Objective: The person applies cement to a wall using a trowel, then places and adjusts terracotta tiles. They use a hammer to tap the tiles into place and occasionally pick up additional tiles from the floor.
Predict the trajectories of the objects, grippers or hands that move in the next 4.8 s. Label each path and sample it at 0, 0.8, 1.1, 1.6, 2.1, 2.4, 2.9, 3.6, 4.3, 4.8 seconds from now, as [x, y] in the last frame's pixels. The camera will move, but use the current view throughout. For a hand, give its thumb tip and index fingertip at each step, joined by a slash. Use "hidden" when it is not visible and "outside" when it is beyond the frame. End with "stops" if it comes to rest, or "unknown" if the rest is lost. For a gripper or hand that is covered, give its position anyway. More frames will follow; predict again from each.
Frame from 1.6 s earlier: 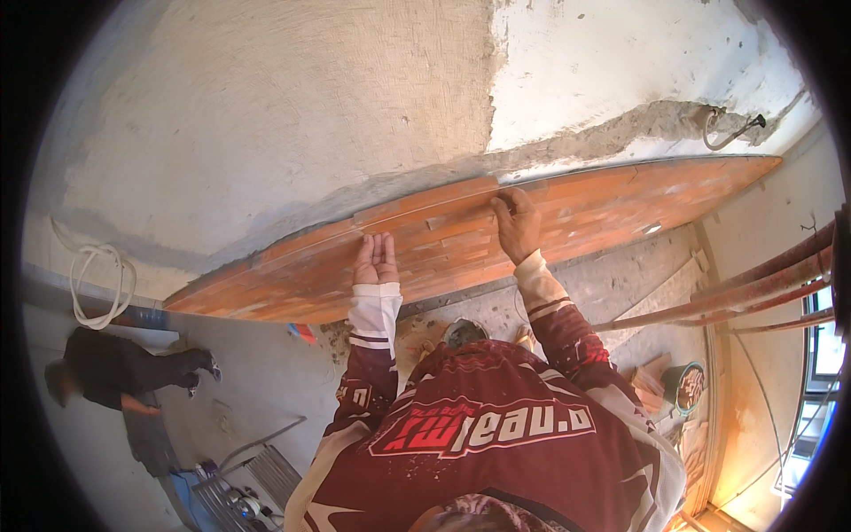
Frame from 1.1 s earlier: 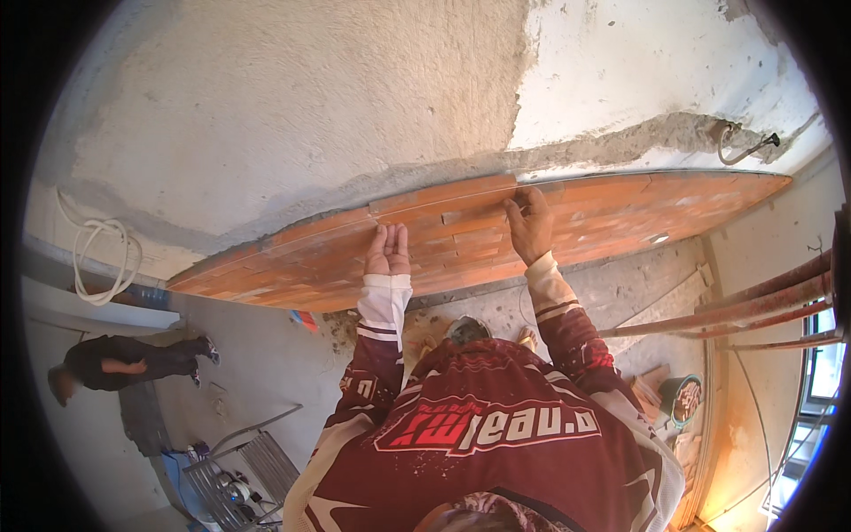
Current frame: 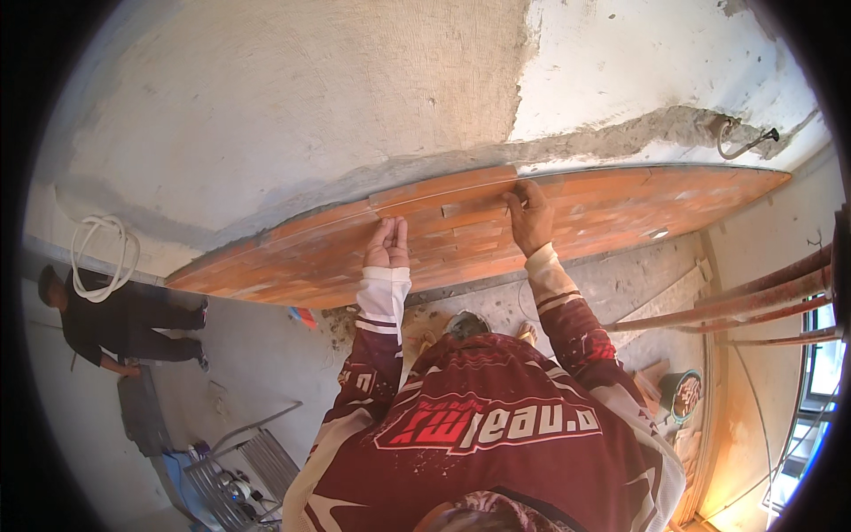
terracotta tile: [443, 190] [440, 196] [441, 193] [439, 190] [442, 190] [441, 189] [441, 189] [458, 205] [481, 227] [484, 245]
left hand: [384, 222]/[385, 220] [379, 220]/[371, 200] [379, 216]/[371, 196] [376, 216]/[370, 195] [375, 216]/[370, 196] [374, 216]/[370, 194] [372, 214]/[368, 193] [382, 214]/[376, 192] [398, 243]/[392, 219] [397, 220]/[399, 215]
right hand: [507, 195]/[514, 184] [511, 197]/[516, 188] [508, 194]/[515, 183] [506, 194]/[513, 183] [508, 193]/[514, 183] [507, 190]/[512, 182] [504, 184]/[504, 184] [525, 203]/[515, 200] [548, 237]/[536, 233] [546, 271]/[534, 267]

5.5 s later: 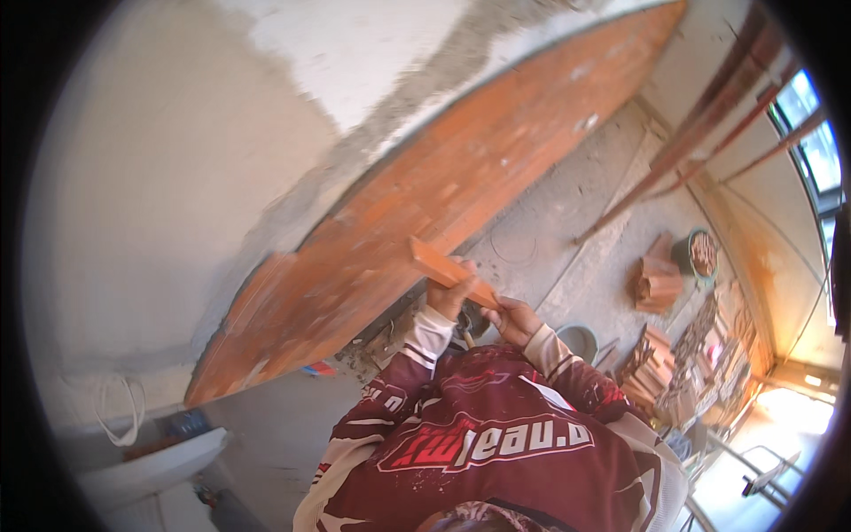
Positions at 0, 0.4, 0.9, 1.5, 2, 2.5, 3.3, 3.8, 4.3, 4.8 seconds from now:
terracotta tile: [453, 275] [472, 315] [483, 325] [641, 306] [661, 315] [659, 322] [678, 299] stops
terracotta tile: hidden hidden hidden [663, 282] [663, 282] [663, 282] [657, 286] [652, 297] [652, 297] [658, 294]
terracotta tile: hidden hidden hidden hidden [681, 286] [681, 286] [681, 286] [671, 298] [646, 317] [652, 314]
left hand: [471, 283]/[456, 262] [450, 302]/[449, 309] [473, 292]/[470, 309] [552, 281]/[539, 281] [576, 301]/[568, 300] [633, 356]/[633, 343] [625, 357]/[622, 350] [634, 356]/[632, 347] [632, 359]/[630, 351] [629, 351]/[628, 343]
right hand: [498, 293]/[483, 297] [511, 329]/[507, 328] [514, 355]/[519, 351] [608, 309]/[592, 312] [639, 317]/[631, 323] [638, 321]/[640, 338] [653, 283]/[661, 295] [659, 307]/[659, 312] [641, 320]/[638, 323] [650, 288]/[652, 301]

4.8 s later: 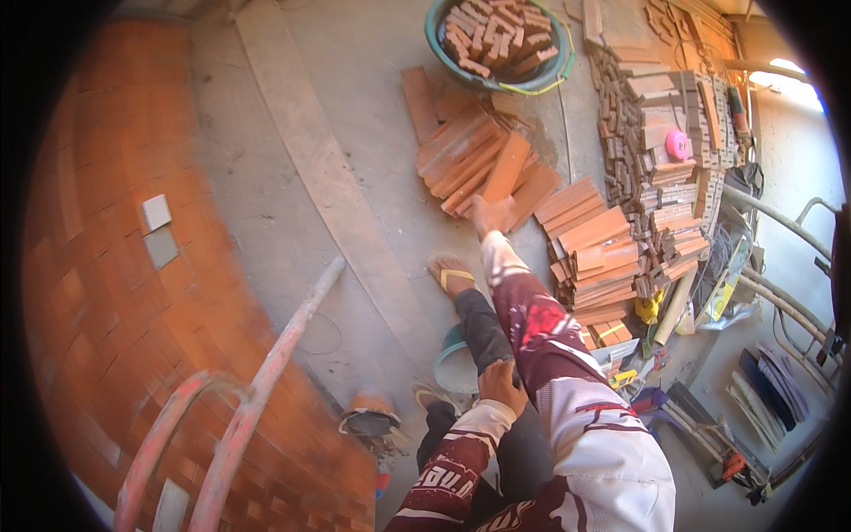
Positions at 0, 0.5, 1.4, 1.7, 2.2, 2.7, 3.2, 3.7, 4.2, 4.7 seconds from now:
terracotta tile: [503, 174] [392, 439] outside outside outside outside stops
left hand: [520, 378]/[511, 362] [330, 438]/[355, 408] outside outside outside outside stops
right hand: [478, 193]/[504, 195] [436, 474]/[420, 438] outside outside outside stops

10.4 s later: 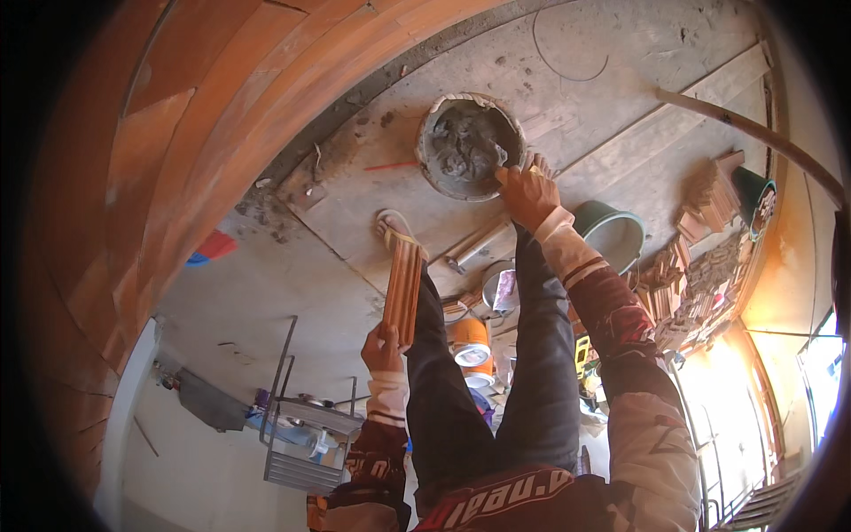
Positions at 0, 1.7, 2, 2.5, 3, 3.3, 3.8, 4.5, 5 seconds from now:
terracotta tile: [402, 290] [420, 247] [438, 228] [400, 211] [369, 265] [370, 277] [363, 273] [371, 276] [363, 231]
wooden-handled trowel: [496, 162] [489, 228] [479, 213] [488, 267] [465, 192] [462, 190] [464, 210] [450, 177] [487, 181]
left hand: [397, 322]/[393, 318] [408, 286]/[411, 277] [423, 274]/[426, 260] [388, 266]/[385, 248] [356, 316]/[354, 295] [357, 327]/[356, 309] [352, 324]/[350, 305] [356, 335]/[355, 313] [340, 305]/[345, 275]
right hand: [508, 192]/[513, 184] [509, 284]/[514, 267] [483, 286]/[500, 259] [497, 312]/[506, 285] [472, 223]/[476, 214] [478, 219]/[482, 215] [492, 239]/[488, 248] [463, 207]/[463, 213] [517, 250]/[509, 244]

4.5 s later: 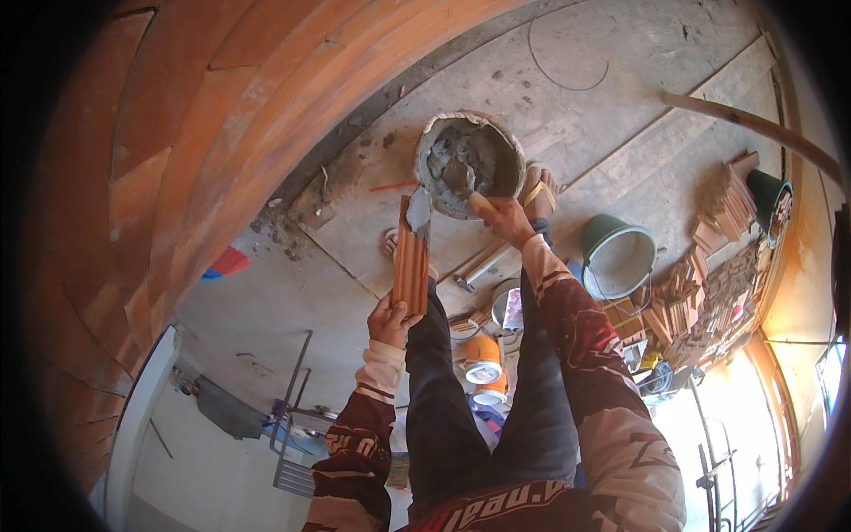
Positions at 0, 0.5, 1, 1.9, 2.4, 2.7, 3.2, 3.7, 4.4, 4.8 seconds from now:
terracotta tile: [412, 258] [406, 227] [447, 153] [418, 208] [421, 212] [409, 207] [414, 205] [388, 202] [382, 241] [383, 238]
wooden-handled trowel: [467, 186] [489, 189] [499, 190] [537, 195] [498, 233] [505, 229] [489, 257] [485, 279] [475, 184] [481, 197]
left hand: [402, 299]/[401, 286] [392, 276]/[394, 257] [417, 231]/[422, 201] [383, 277]/[381, 247] [393, 276]/[397, 249] [384, 265]/[390, 242] [389, 261]/[394, 239] [363, 259]/[368, 234] [365, 296]/[369, 273] [367, 289]/[372, 267]
right hand: [477, 207]/[478, 212] [511, 235]/[508, 232] [505, 246]/[524, 226] [547, 281]/[558, 247] [518, 314]/[526, 283] [522, 315]/[531, 287] [512, 327]/[512, 304] [542, 302]/[529, 313] [480, 216]/[483, 213] [502, 223]/[501, 220]

